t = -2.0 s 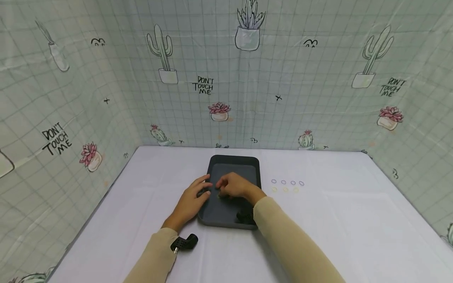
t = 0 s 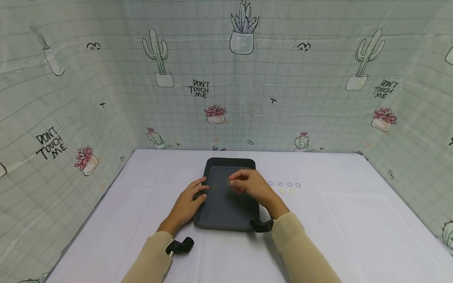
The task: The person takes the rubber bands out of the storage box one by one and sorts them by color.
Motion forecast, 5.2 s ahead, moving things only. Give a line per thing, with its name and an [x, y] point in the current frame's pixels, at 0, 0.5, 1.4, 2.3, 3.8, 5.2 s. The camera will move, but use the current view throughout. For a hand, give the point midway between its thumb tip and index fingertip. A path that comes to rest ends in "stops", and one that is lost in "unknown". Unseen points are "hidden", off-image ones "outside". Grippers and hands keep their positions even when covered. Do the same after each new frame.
yellow rubber band: [229, 182] [246, 179] [288, 185] [300, 190] [301, 190] hidden
right hand: [231, 181] [248, 178] [290, 179] [300, 186] [303, 185] [259, 176]

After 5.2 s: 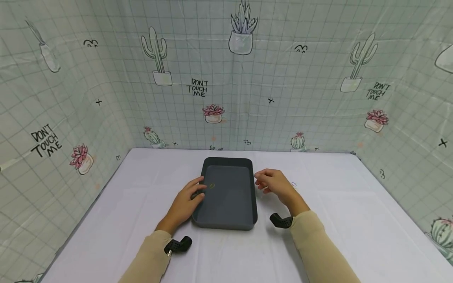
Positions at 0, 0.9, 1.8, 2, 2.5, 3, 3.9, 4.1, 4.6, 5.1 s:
yellow rubber band: [212, 186] [212, 186] [212, 186] [211, 187] [212, 187] [214, 187] [216, 172] [220, 172] [231, 175] [240, 173]
right hand: [256, 175] [229, 175] [214, 183] [214, 183] [215, 186] [216, 186] [219, 172] [223, 171] [234, 173] [243, 172]

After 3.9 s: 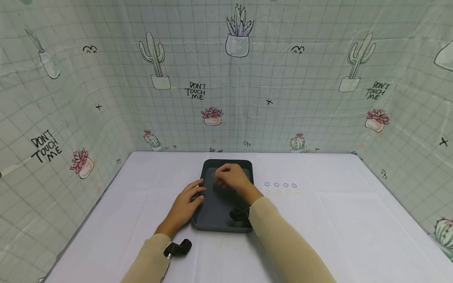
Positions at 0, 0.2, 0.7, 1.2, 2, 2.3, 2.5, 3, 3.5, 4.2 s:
yellow rubber band: [214, 175] [219, 174] [229, 177] [239, 175] [271, 180] [288, 181] [297, 182] [305, 188] stops
right hand: [218, 174] [222, 173] [232, 174] [242, 173] [273, 177] [289, 177] [297, 177] [306, 185] stops

